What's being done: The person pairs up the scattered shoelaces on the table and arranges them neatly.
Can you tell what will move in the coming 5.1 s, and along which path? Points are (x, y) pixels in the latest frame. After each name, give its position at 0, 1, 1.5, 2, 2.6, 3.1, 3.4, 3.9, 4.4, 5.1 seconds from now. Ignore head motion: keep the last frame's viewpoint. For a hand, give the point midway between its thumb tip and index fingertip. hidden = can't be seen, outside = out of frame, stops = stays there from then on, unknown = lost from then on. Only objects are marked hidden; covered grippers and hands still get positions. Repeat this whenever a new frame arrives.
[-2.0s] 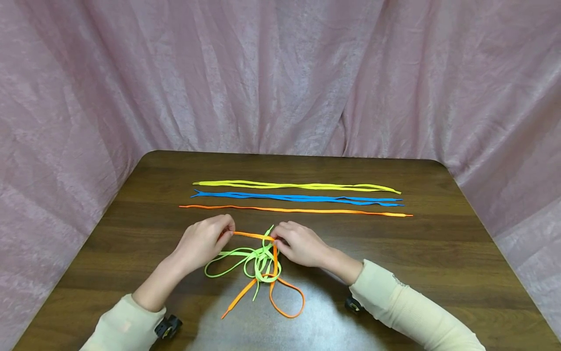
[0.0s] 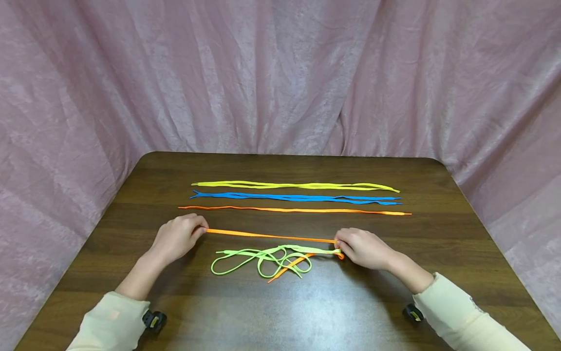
orange shoelace: (319, 241) (301, 232) (294, 229) (291, 228) (290, 228) (292, 225) (292, 220) (294, 214) stops
left hand: (205, 231) (188, 229) (180, 227) (171, 226) (167, 225) (170, 224) (171, 217) (175, 210) stops
right hand: (335, 246) (369, 237) (388, 232) (402, 228) (407, 225) (407, 225) (406, 220) (406, 216) (404, 215) (401, 216)

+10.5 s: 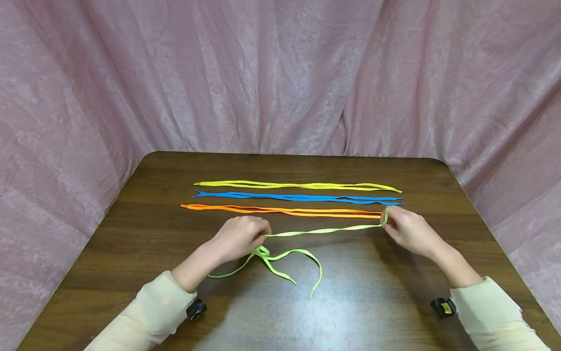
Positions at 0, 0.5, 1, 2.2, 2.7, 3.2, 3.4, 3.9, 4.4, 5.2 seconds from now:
neon green shoelace: (286, 234) (289, 231) (296, 226) stops
left hand: (264, 235) (247, 233) (227, 228) (182, 219) (173, 220) (176, 220) (178, 221) (180, 222) (181, 223) (191, 227)
right hand: (382, 223) (393, 224) (403, 225) (416, 227) (416, 228) (412, 228) (411, 228) (408, 229) (408, 230) (374, 225)

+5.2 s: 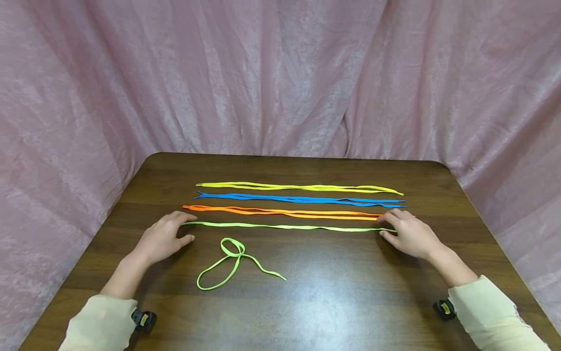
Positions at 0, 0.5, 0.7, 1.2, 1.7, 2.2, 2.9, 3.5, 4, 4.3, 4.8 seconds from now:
neon green shoelace: (237, 264) (237, 264) (237, 264) (237, 264) (237, 264) (237, 264) (234, 270) (243, 266) (258, 260) (269, 254) (275, 247)
left hand: (193, 227) (216, 235) (222, 238) (232, 246) (234, 254) (231, 253) (225, 242) (215, 235) (207, 235) (203, 234) (199, 234)
right hand: (375, 227) (330, 241) (313, 245) (281, 258) (268, 270) (272, 262) (284, 255) (300, 248) (326, 239) (345, 238) (370, 235)

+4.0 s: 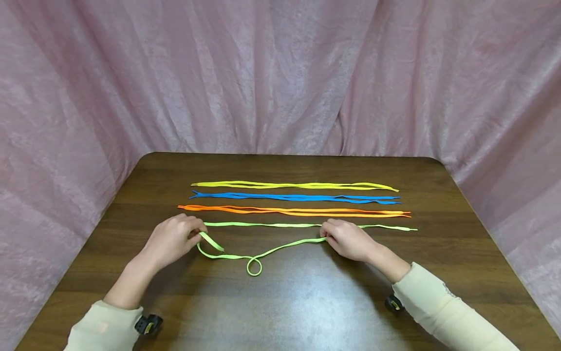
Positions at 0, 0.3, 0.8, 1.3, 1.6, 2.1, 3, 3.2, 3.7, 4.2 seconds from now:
neon green shoelace: (254, 259) (266, 253) (271, 246) (278, 235) (285, 234) (293, 231) stops
left hand: (202, 235) (198, 234) (194, 234) (191, 235) (189, 234) (184, 232) (177, 226) stops
right hand: (322, 237) (341, 236) (366, 233) (384, 230) (394, 230) (405, 230) (406, 227) (405, 226) stops

